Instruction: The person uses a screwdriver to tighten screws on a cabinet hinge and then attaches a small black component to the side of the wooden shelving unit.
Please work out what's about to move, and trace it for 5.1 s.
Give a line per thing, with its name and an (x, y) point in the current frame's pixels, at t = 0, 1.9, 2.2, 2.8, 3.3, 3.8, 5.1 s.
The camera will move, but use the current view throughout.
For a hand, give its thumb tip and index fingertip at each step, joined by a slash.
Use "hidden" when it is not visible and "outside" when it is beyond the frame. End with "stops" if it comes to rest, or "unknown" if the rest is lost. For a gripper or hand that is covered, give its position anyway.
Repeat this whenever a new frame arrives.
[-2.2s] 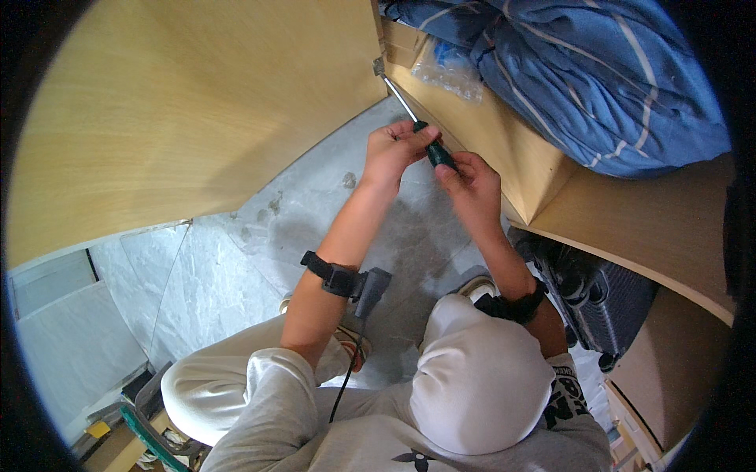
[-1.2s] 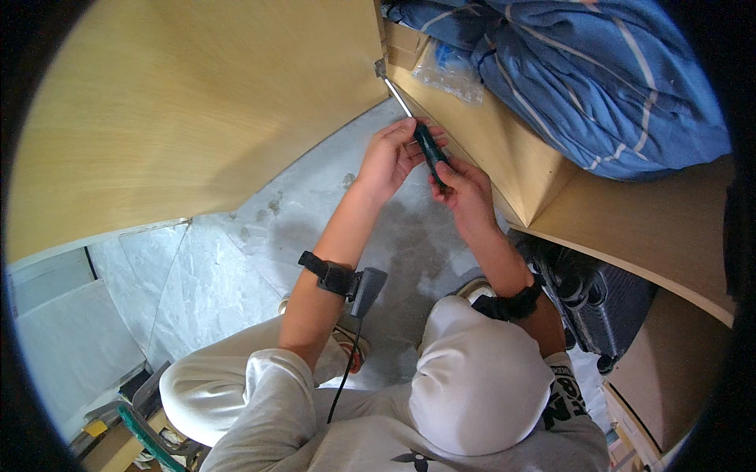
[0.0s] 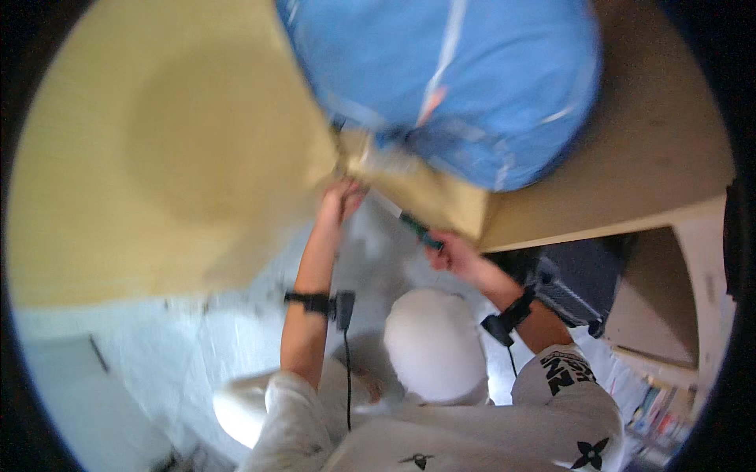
green-handled screwdriver: (408, 219) hidden hidden (622, 74) (652, 84) hidden hidden
small black metal fitting: hidden hidden hidden (640, 57) (669, 59) hidden hidden

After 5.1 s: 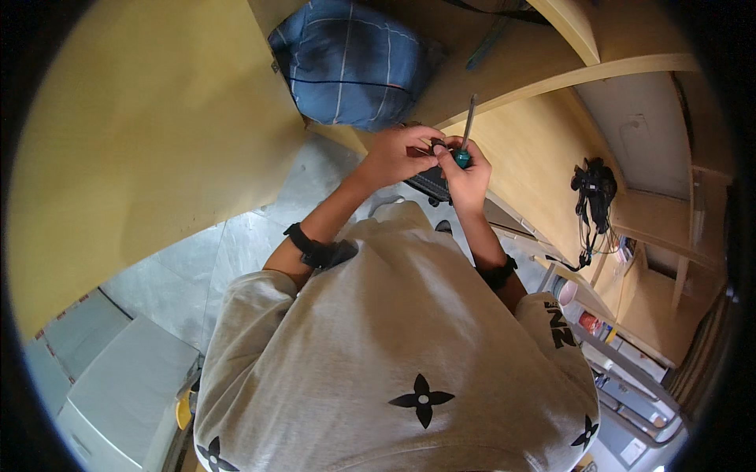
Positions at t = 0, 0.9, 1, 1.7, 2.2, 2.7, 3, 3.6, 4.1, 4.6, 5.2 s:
green-handled screwdriver: (463, 152) (493, 133) (489, 114) (458, 82) (454, 88) (457, 79) (469, 89) (567, 168) (577, 6) (581, 35) (588, 30)
small black metal fitting: (436, 146) hidden hidden hidden hidden hidden hidden (417, 143) (401, 140) (384, 137) (386, 141)
left hand: (432, 154)/(438, 136) (425, 111)/(429, 109) (412, 119)/(413, 114) (412, 169)/(409, 166) (408, 163)/(411, 169) (404, 159)/(406, 166) (397, 157)/(398, 164) (410, 148)/(397, 145) (408, 150)/(404, 158) (403, 141)/(391, 140) (406, 145)/(395, 142)
right hand: (439, 147)/(445, 144) (479, 131)/(478, 135) (476, 109)/(477, 114) (452, 84)/(457, 90) (445, 90)/(451, 99) (454, 83)/(455, 84) (461, 94)/(461, 97) (530, 138)/(539, 147) outside (555, 4)/(559, 15) (564, 2)/(571, 17)

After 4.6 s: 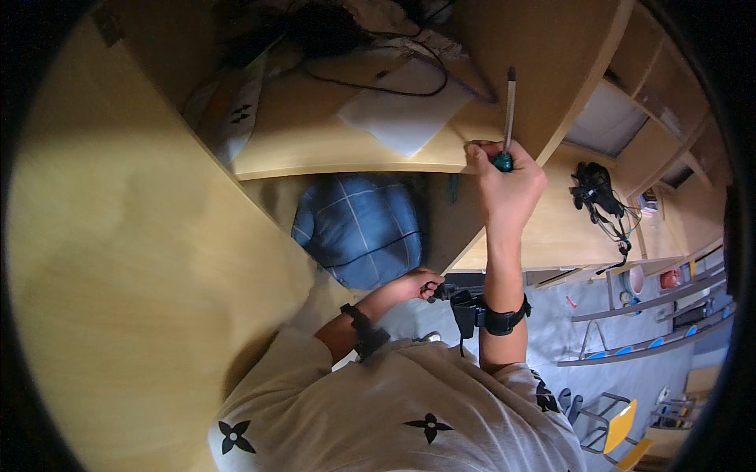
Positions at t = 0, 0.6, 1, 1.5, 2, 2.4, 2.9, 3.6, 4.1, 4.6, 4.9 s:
green-handled screwdriver: (504, 155) (506, 147) (526, 216) (539, 303) (533, 318) (523, 314) (517, 305) (517, 300) (507, 294) (487, 286) (488, 291)
small black metal fitting: (430, 289) (431, 289) (431, 288) (496, 282) (515, 295) (509, 289) (501, 286) (496, 287) (486, 281) (454, 252) (458, 249)
left hand: (441, 278)/(433, 283) (444, 279)/(436, 281) (439, 281)/(439, 282) (494, 281)/(498, 283) (511, 291)/(518, 289) (505, 286)/(512, 285) (498, 285)/(507, 282) (492, 287)/(502, 283) (481, 281)/(489, 274) (451, 251)/(455, 249) (455, 248)/(457, 244)
right hand: (479, 147)/(486, 151) (483, 142)/(492, 146) (491, 201)/(496, 202) (524, 294)/(522, 297) (525, 302)/(523, 301) (517, 296)/(516, 297) (508, 289)/(508, 292) (504, 286)/(504, 290) (492, 282)/(492, 286) (470, 277)/(470, 279) (474, 281)/(473, 284)

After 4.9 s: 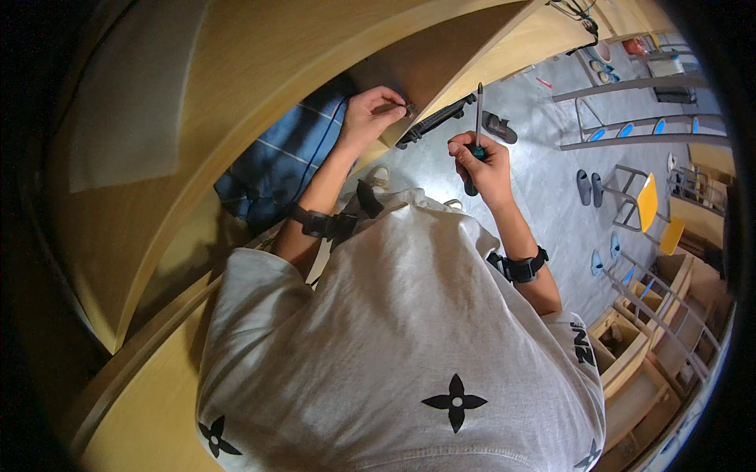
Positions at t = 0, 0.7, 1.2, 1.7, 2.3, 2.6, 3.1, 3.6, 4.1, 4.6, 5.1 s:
green-handled screwdriver: (477, 149) (476, 146) (475, 143) (475, 141) (476, 143) (479, 143) (488, 135) stops
right hand: (453, 144)/(453, 147) (452, 142)/(452, 146) (452, 141)/(452, 143) (451, 139)/(451, 141) (452, 140)/(452, 142) (457, 141)/(455, 143) (469, 131)/(466, 133) stops

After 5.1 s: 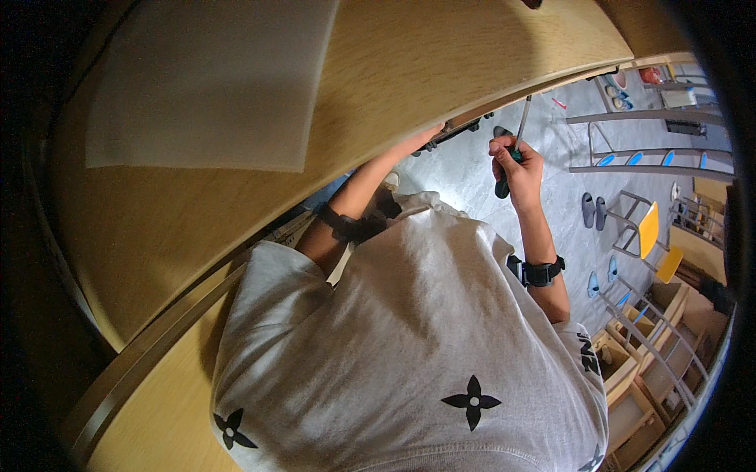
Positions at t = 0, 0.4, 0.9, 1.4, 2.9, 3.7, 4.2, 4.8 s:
green-handled screwdriver: (515, 152) (492, 152) (451, 159) (451, 155) (431, 193) (425, 167) (427, 160) (429, 149)
small black metal fitting: (448, 126) (446, 121) (445, 123) (446, 122) (435, 127) (454, 110) (462, 107) (472, 105)
left hand: (438, 120)/(437, 114) (440, 124)/(436, 116) (436, 120)/(436, 115) (437, 120)/(435, 117) (428, 119)/(431, 117) (446, 98)/(450, 101) (450, 93)/(456, 96) (458, 93)/(462, 94)
right hand: (497, 145)/(494, 146) (474, 145)/(471, 146) (445, 131)/(437, 133) (450, 127)/(442, 133) (430, 180)/(420, 192) (428, 152)/(415, 162) (433, 143)/(417, 154) (436, 139)/(425, 135)

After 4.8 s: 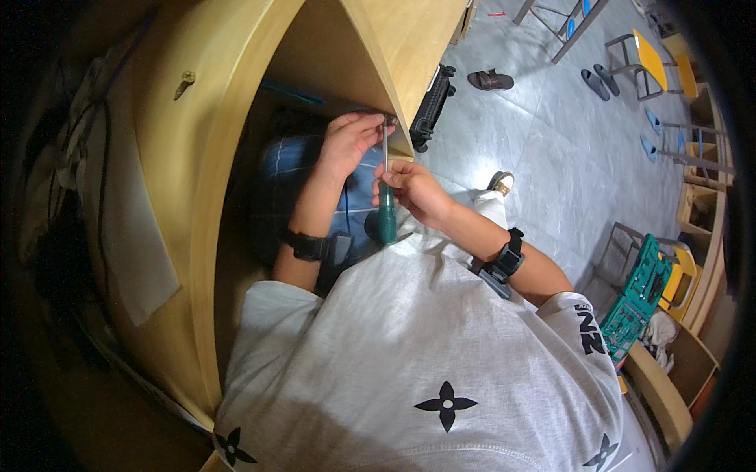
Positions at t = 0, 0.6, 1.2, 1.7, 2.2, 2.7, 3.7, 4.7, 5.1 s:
green-handled screwdriver: (386, 185) (374, 184) (366, 190) (366, 187) (361, 184) (363, 183) (359, 182) (363, 183) (366, 182)
left hand: (376, 118)/(381, 115) (362, 182)/(387, 200) (368, 208)/(373, 215) (358, 202)/(367, 207) (361, 202)/(368, 205) (358, 183)/(372, 197) (360, 180)/(363, 193) (353, 170)/(372, 186) (368, 178)/(371, 187)
right hand: (385, 174)/(376, 176) (380, 175)/(370, 173) (359, 177)/(372, 181) (364, 165)/(367, 170) (366, 158)/(365, 161) (374, 146)/(373, 152) (395, 124)/(388, 128) stops

